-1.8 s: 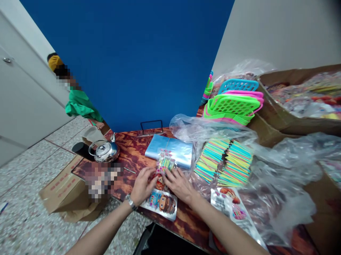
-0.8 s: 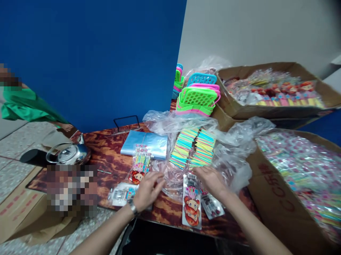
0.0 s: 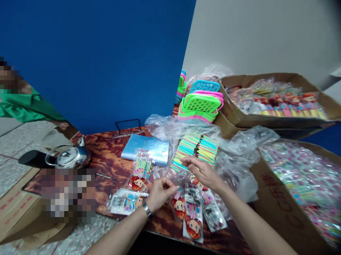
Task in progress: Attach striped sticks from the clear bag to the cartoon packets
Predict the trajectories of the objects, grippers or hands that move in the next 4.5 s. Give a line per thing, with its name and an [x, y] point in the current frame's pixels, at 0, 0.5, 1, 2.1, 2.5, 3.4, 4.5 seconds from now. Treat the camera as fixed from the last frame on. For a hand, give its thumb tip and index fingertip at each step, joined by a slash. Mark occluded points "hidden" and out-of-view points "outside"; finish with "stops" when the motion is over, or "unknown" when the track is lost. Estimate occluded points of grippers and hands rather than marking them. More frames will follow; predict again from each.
clear cartoon girl packet: [178, 194] [175, 190] [175, 196] [172, 196] [170, 197] [169, 191] [141, 170]
bunch of striped sticks: hidden hidden hidden [184, 161] [182, 163] [184, 163] [142, 168]
left hand: [179, 187]/[173, 190] [176, 185]/[169, 187] [176, 186]/[169, 189] [172, 187]/[166, 190] [170, 188]/[164, 191] [172, 185]/[168, 188] [139, 168]/[136, 163]
right hand: [188, 165]/[181, 162] [183, 166]/[178, 165] [188, 146]/[186, 147] [182, 161]/[182, 166] [184, 164]/[179, 165] [182, 162]/[176, 164] [194, 184]/[194, 179]

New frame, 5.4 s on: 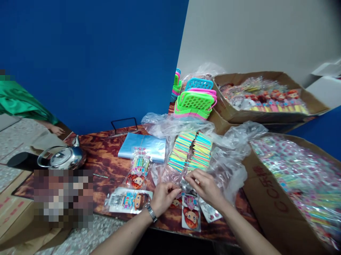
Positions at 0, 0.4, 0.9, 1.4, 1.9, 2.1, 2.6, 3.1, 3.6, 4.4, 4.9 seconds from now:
clear cartoon girl packet: [177, 191] [169, 197] [169, 198] [171, 199] [170, 198] [170, 197] [168, 191] [169, 184] [166, 179] [139, 170] [126, 166]
bunch of striped sticks: hidden hidden hidden hidden hidden [182, 147] [180, 157] [181, 157] [167, 172] [141, 166] hidden
left hand: [180, 188]/[180, 195] [172, 189]/[166, 193] [171, 190]/[166, 195] [171, 191]/[167, 194] [171, 190]/[166, 193] [170, 189]/[165, 193] [167, 182]/[163, 187] [169, 179]/[166, 182] [165, 177]/[166, 173] [134, 167]/[135, 167] [128, 160]/[125, 158]
right hand: [187, 178]/[187, 182] [192, 164]/[191, 163] [187, 162]/[188, 163] [182, 149]/[182, 148] [183, 148]/[181, 149] [183, 147]/[181, 148] [179, 153]/[177, 156] [178, 157]/[172, 162] [182, 166]/[177, 156] [191, 172]/[187, 169] [191, 178]/[191, 173]

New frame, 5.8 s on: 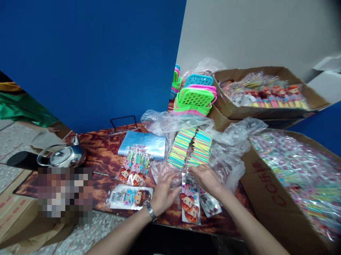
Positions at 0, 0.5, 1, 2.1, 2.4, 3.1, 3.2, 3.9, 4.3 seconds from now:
clear cartoon girl packet: [188, 191] [176, 186] [172, 194] [171, 191] [170, 187] [170, 189] [170, 189] [167, 185] [169, 184]
bunch of striped sticks: hidden hidden hidden [181, 149] [183, 155] [180, 147] [180, 147] [185, 148] [180, 157]
left hand: [180, 187]/[179, 174] [178, 183]/[175, 187] [175, 187]/[170, 189] [171, 183]/[166, 186] [170, 180]/[165, 183] [169, 183]/[163, 186] [169, 182]/[164, 185] [168, 178]/[163, 182] [170, 178]/[167, 181]
right hand: [192, 173]/[189, 172] [183, 174]/[180, 175] [178, 151]/[181, 147] [180, 147]/[179, 152] [180, 151]/[179, 155] [182, 147]/[179, 148] [181, 147]/[179, 148] [183, 147]/[180, 150] [179, 155]/[172, 159]

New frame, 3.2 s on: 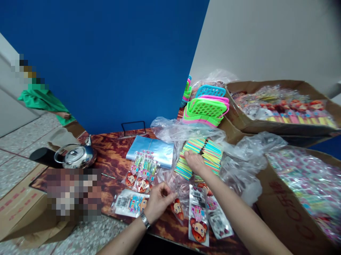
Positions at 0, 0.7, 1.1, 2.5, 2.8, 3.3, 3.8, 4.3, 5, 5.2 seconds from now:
clear cartoon girl packet: [177, 201] [174, 196] [176, 195] [168, 186] [146, 177] [140, 173] [144, 174] stops
bunch of striped sticks: [188, 157] [195, 158] [191, 168] [171, 181] [153, 173] hidden hidden hidden hidden hidden
clear cartoon girl packet: hidden hidden hidden hidden hidden [198, 213] [199, 201] [179, 204] [177, 209] [176, 208]
left hand: [176, 193]/[170, 196] [175, 188]/[170, 192] [178, 189]/[174, 192] [167, 185]/[170, 185] [153, 177]/[155, 176] [140, 168]/[138, 161] [191, 198]/[191, 195] [185, 197]/[178, 199] [183, 201]/[175, 203] [181, 198]/[174, 202]
right hand: [189, 156]/[186, 157] [193, 158]/[189, 160] [190, 166]/[182, 169] [186, 175]/[183, 161] [189, 178]/[185, 169] [197, 188]/[199, 188] [198, 180]/[196, 180] [193, 169]/[187, 166] [188, 160]/[186, 161] [187, 158]/[186, 160]

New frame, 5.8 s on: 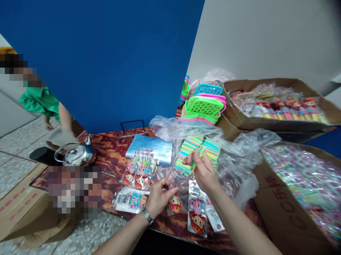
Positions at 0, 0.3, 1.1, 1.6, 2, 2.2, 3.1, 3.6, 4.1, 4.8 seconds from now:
clear cartoon girl packet: [174, 196] [176, 196] [167, 195] [175, 202] [177, 203] [179, 202] [177, 191] stops
bunch of striped sticks: [197, 157] [192, 170] [209, 202] [205, 223] [208, 182] [213, 171] [184, 180] [185, 184] [182, 185] [181, 186]
left hand: [176, 188]/[170, 190] [178, 187]/[174, 189] [170, 185]/[163, 188] [176, 190]/[170, 194] [180, 193]/[173, 195] [181, 194]/[176, 196] [182, 191]/[178, 192] [182, 194]/[180, 194] [181, 192]/[178, 192] [182, 194]/[181, 190]
right hand: [194, 154]/[191, 156] [194, 160]/[190, 160] [209, 207]/[207, 206] [219, 219]/[205, 216] [208, 187]/[202, 185] [210, 169]/[205, 169] [198, 179]/[193, 168] [192, 173]/[188, 166] [191, 183]/[185, 182] [189, 183]/[184, 178]

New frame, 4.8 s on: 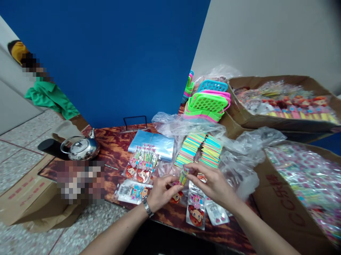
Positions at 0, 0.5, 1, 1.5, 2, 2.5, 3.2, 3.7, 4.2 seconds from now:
clear cartoon girl packet: [179, 186] [175, 190] [134, 163] [136, 161] [133, 163] stops
bunch of striped sticks: [182, 179] [179, 180] [137, 155] hidden hidden hidden hidden hidden hidden
clear cartoon girl packet: hidden hidden [196, 202] [196, 202] [185, 191] [175, 198] [174, 197] [176, 195] [173, 187]
bunch of striped sticks: hidden hidden hidden hidden hidden hidden [185, 157] [189, 159] [193, 157]
left hand: [182, 187]/[181, 183] [182, 185]/[181, 184] [139, 158]/[136, 157] [140, 156]/[134, 146] [188, 188]/[189, 191] [181, 188]/[175, 191] [179, 188]/[173, 191] [177, 185]/[172, 189] [176, 180]/[173, 182]
right hand: [190, 177]/[185, 172] [187, 177]/[182, 175] [201, 182]/[198, 175] [200, 179]/[198, 178] [197, 179]/[196, 180] [185, 162]/[185, 157] [187, 158]/[184, 159] [188, 154]/[185, 158] [192, 155]/[188, 154]

